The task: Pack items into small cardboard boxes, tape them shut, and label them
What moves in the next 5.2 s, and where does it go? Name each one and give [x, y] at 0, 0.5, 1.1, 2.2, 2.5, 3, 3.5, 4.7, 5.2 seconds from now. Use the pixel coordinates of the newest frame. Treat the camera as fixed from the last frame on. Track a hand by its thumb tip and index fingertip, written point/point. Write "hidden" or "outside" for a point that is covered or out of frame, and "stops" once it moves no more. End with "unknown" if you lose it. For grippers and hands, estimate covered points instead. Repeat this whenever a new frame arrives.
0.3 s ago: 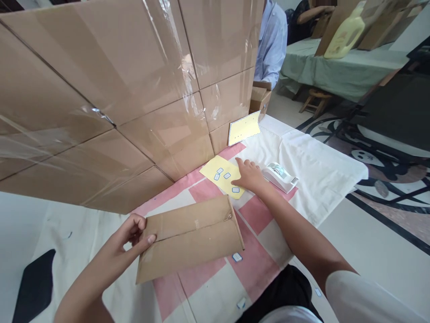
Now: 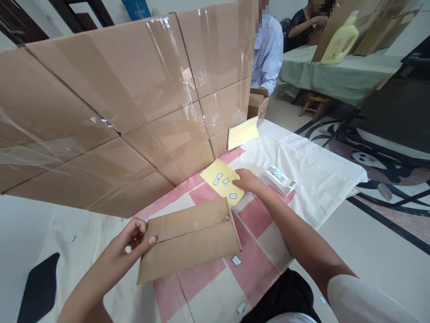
small cardboard box: [190, 240] [208, 242] [208, 242] [208, 242] [203, 242] [196, 242] [195, 244] [192, 249] [189, 240]
yellow sheet with a few labels: [223, 181] [213, 185] [227, 178] [231, 177] [230, 176] [225, 174] stops
small blue-edged white label: hidden [209, 189] [218, 175] [166, 205] [164, 206] [166, 206] [166, 206] [160, 232] [154, 226]
left hand: [154, 234]/[143, 237] [210, 211]/[206, 203] [219, 179]/[214, 174] [167, 213]/[163, 212] [162, 214]/[161, 215] [166, 213]/[166, 212] [166, 212]/[168, 214] [154, 235]/[164, 233] unknown
right hand: [234, 182]/[232, 179] [225, 181]/[225, 184] [230, 170]/[230, 171] [231, 176]/[223, 169] [223, 180]/[217, 173] [221, 175]/[214, 169] [221, 171]/[216, 164] [227, 250]/[216, 224] [221, 253]/[214, 220]

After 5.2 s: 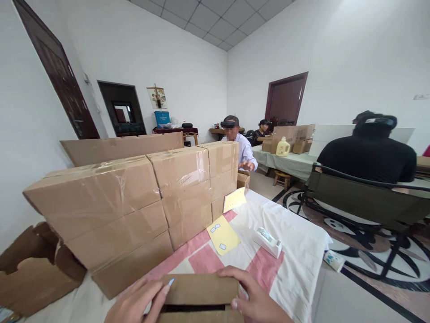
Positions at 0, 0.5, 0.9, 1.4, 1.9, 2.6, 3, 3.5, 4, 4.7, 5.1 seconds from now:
small cardboard box: [200, 301] [200, 298] [198, 303] [197, 306] [198, 313] [200, 313] [201, 309] [203, 310] [201, 313] outside outside
small blue-edged white label: [175, 280] [167, 279] [163, 260] [160, 274] [164, 276] hidden hidden hidden hidden hidden hidden
right hand: [231, 307]/[221, 275] [231, 283]/[220, 272] [229, 273]/[218, 271] [231, 272]/[220, 271] [230, 276]/[219, 273] [231, 275]/[221, 270] [229, 272]/[222, 271] [229, 270]/[221, 272] [230, 278]/[223, 276] [230, 319]/[220, 302] outside

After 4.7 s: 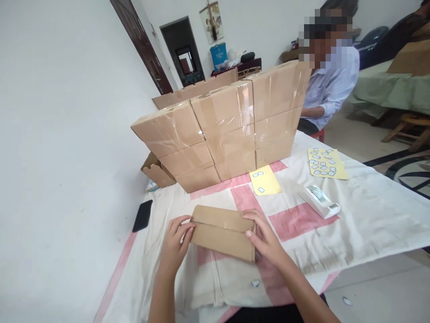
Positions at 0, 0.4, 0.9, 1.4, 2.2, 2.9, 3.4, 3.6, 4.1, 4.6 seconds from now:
small cardboard box: [223, 232] [202, 242] [183, 268] [190, 263] [194, 243] stops
small blue-edged white label: hidden hidden [254, 258] [254, 258] [254, 258] [254, 258] [246, 248] [242, 243] [234, 233] [231, 237]
left hand: [189, 229]/[195, 227] [167, 253]/[171, 251] [139, 265]/[144, 269] unknown
right hand: [246, 231]/[242, 219] [224, 233]/[218, 225] [170, 301]/[179, 269] [184, 292]/[184, 273] [267, 190]/[259, 189] [258, 231]/[255, 235] [258, 255]/[263, 262] [245, 245]/[248, 248] [238, 236]/[237, 237] [241, 253]/[232, 241]

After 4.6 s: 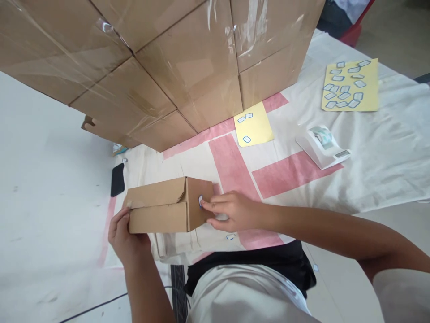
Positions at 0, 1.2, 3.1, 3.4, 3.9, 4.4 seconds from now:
small cardboard box: [168, 205] [169, 195] [183, 196] outside [360, 11] hidden
small blue-edged white label: [201, 201] [203, 187] hidden hidden hidden hidden
left hand: [130, 213]/[128, 211] [134, 209]/[131, 208] [162, 206]/[152, 196] [199, 173]/[202, 163] [237, 186]/[241, 177] [141, 172]/[152, 170]
right hand: [209, 220]/[200, 206] [213, 206]/[200, 185] [222, 229]/[207, 186] unknown

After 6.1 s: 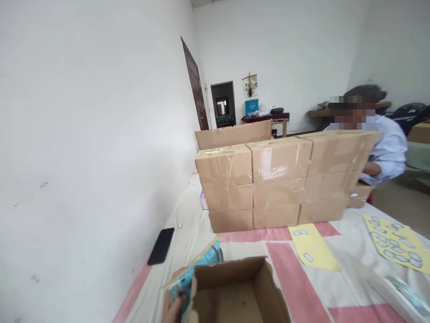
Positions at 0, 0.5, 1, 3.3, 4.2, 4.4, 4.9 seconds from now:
small cardboard box: [235, 294] [243, 315] outside [254, 299] [254, 299] [254, 299] [265, 288]
yellow sheet with many labels: [396, 242] [396, 242] [396, 242] [369, 227] [360, 240] [362, 242] [364, 245]
blue snack packet: [193, 271] [201, 270] [209, 269] [274, 306] stops

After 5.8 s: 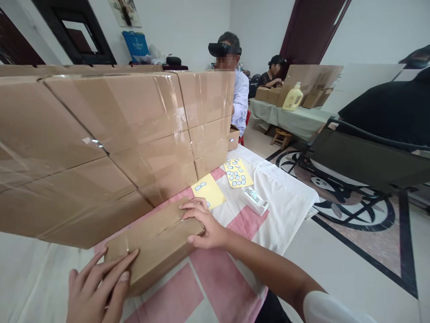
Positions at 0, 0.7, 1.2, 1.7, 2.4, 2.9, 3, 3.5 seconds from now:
small cardboard box: [153, 244] [152, 231] [155, 231] [159, 231] [164, 232] [205, 224] stops
left hand: [124, 277]/[133, 251] [159, 265]/[159, 229] [155, 268]/[158, 232] [155, 261]/[160, 227] [154, 257]/[161, 228] [234, 248]/[244, 230] [256, 233]/[256, 210] [266, 206]/[250, 186]
right hand: [183, 247]/[179, 221] [213, 195]/[221, 187] [222, 196]/[220, 191] [221, 190]/[221, 187] [262, 192]/[264, 201] [260, 198]/[265, 205] [259, 200]/[267, 205] [262, 199]/[272, 201]

